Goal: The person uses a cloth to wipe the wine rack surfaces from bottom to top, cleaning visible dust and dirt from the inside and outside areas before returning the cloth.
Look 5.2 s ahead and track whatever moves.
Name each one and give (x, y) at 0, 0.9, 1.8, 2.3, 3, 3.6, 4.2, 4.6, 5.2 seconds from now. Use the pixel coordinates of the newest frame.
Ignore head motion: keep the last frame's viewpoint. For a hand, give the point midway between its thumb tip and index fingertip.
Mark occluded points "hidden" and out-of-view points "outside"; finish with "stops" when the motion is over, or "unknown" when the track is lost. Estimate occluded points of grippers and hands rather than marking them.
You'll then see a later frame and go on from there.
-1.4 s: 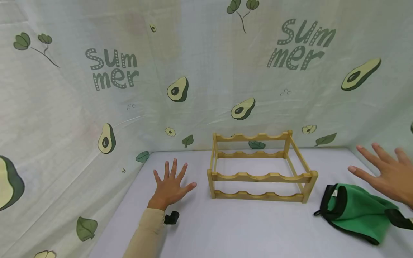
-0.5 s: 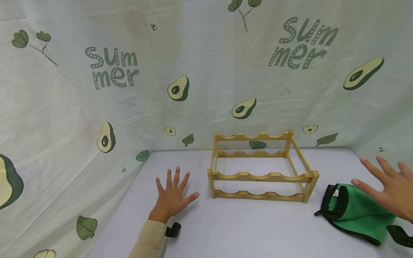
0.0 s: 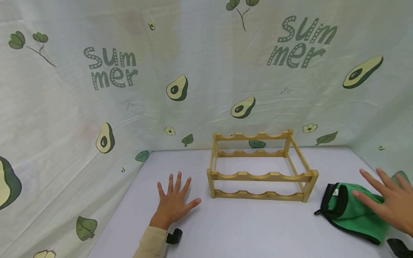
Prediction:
green cloth with black trim: (354, 211) (354, 211) (350, 209) (350, 209) (349, 209) (348, 209) (347, 198) (348, 191) (318, 182)
left hand: (195, 191) (200, 192) (206, 174) (209, 169) (212, 166) (216, 170) (219, 173) (222, 169) (221, 167)
right hand: (365, 187) (369, 195) (366, 203) (375, 203) (365, 206) (359, 214) (369, 200) (366, 198) (334, 187)

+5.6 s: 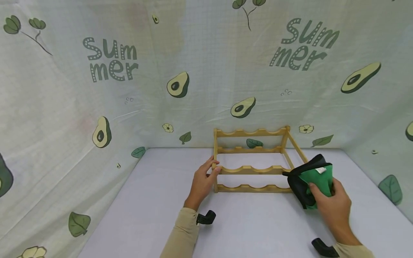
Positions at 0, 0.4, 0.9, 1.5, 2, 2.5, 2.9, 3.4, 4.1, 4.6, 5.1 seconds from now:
green cloth with black trim: (312, 181) (306, 180) (288, 178) (274, 179) (271, 179) (252, 178) (238, 180) (224, 180) (231, 178) (246, 180) (272, 179)
right hand: (325, 182) (315, 184) (296, 180) (283, 179) (280, 178) (259, 177) (243, 179) (226, 177) (236, 178) (251, 180) (280, 180)

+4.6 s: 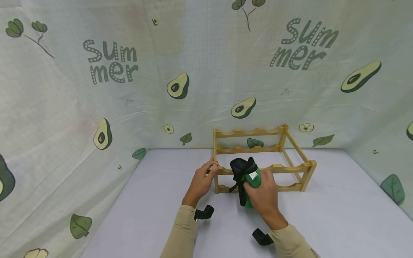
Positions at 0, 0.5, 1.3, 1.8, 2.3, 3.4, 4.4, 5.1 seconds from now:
green cloth with black trim: (247, 180) (274, 179) (305, 177) (302, 177) (287, 178) (263, 183) (230, 193) (226, 195)
right hand: (253, 180) (281, 179) (315, 178) (309, 178) (295, 178) (268, 184) (233, 196) (229, 196)

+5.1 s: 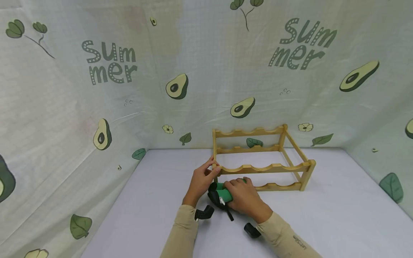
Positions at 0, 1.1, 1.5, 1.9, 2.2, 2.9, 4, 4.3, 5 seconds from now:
green cloth with black trim: (225, 195) (258, 190) (270, 188) (284, 187) (284, 187) (278, 188) (240, 192) (231, 193) (228, 191)
right hand: (228, 197) (264, 190) (278, 189) (293, 190) (293, 190) (282, 189) (245, 194) (236, 194) (234, 194)

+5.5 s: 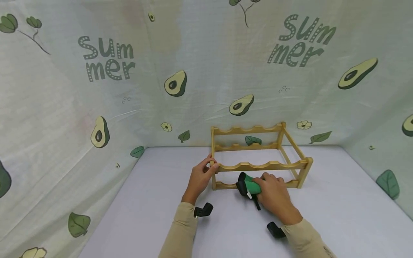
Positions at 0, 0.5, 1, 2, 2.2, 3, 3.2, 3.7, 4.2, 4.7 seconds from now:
green cloth with black trim: (254, 187) (278, 186) (294, 187) (316, 170) (323, 165) (306, 188) (305, 192) (306, 192) (311, 183) (320, 169)
right hand: (259, 189) (283, 188) (300, 190) (326, 171) (330, 165) (310, 185) (309, 190) (309, 189) (316, 180) (323, 166)

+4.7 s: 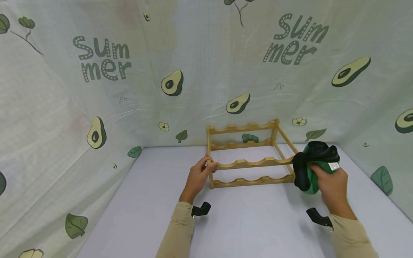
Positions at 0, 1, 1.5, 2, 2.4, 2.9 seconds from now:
wooden wine rack: (252, 154) (240, 157) stops
left hand: (216, 165) (197, 160) (192, 156) (196, 156) (227, 159) (262, 167)

